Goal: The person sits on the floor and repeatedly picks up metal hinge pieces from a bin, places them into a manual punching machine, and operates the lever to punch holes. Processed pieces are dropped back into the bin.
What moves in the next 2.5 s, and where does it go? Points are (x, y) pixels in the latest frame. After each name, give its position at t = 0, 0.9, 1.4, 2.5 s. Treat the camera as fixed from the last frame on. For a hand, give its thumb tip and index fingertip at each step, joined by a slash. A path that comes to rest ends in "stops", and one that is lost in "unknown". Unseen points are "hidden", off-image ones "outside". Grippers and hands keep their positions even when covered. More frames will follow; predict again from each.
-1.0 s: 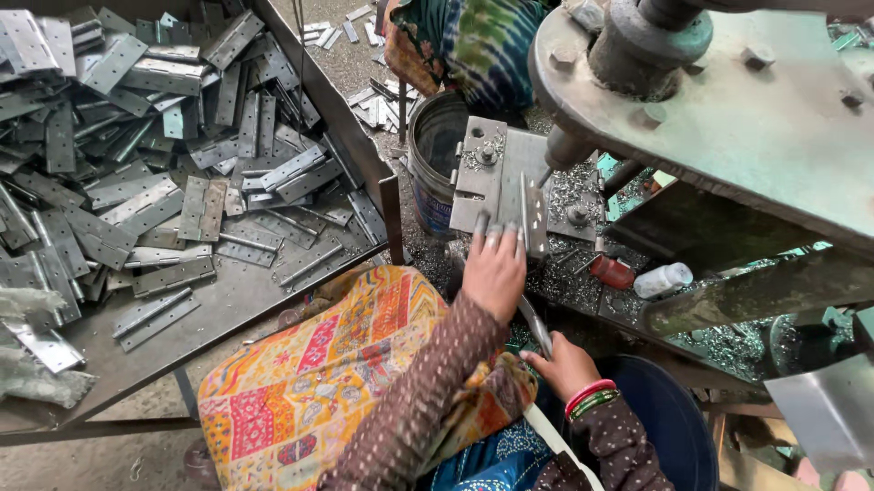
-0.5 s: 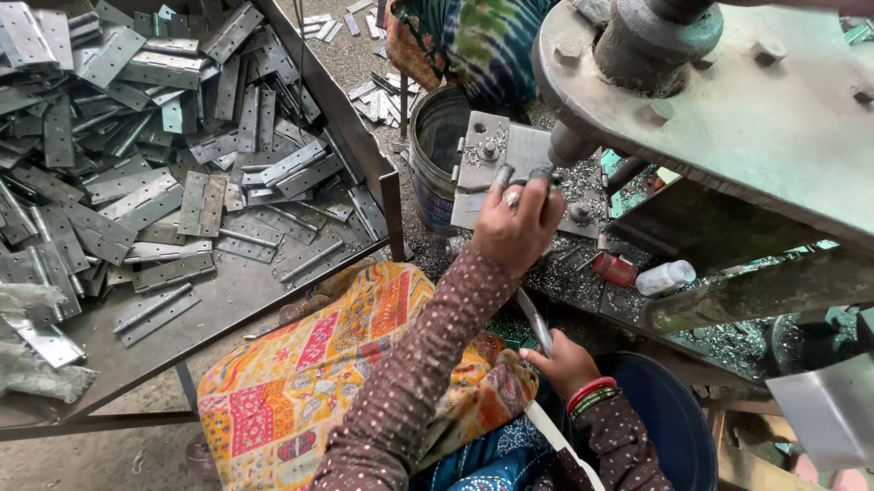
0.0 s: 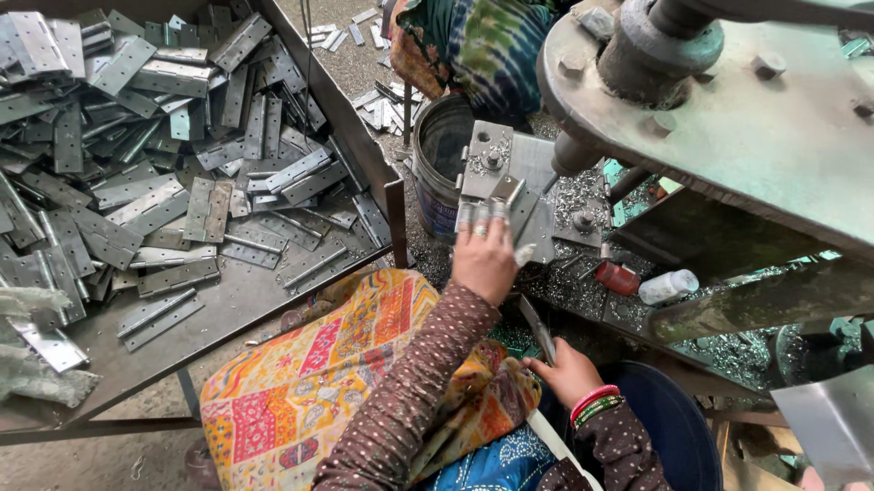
metal hinge with holes: (516, 211) (527, 208) (530, 219) (532, 167)
metal machine lever handle: (537, 327) (528, 337) (526, 342) (534, 324)
left hand: (523, 239)/(498, 209) (518, 250)/(515, 235) (517, 252)/(514, 240) (523, 218)/(519, 215)
right hand: (528, 359)/(552, 357) (517, 365)/(534, 358) (516, 367)/(539, 357) (523, 369)/(547, 354)

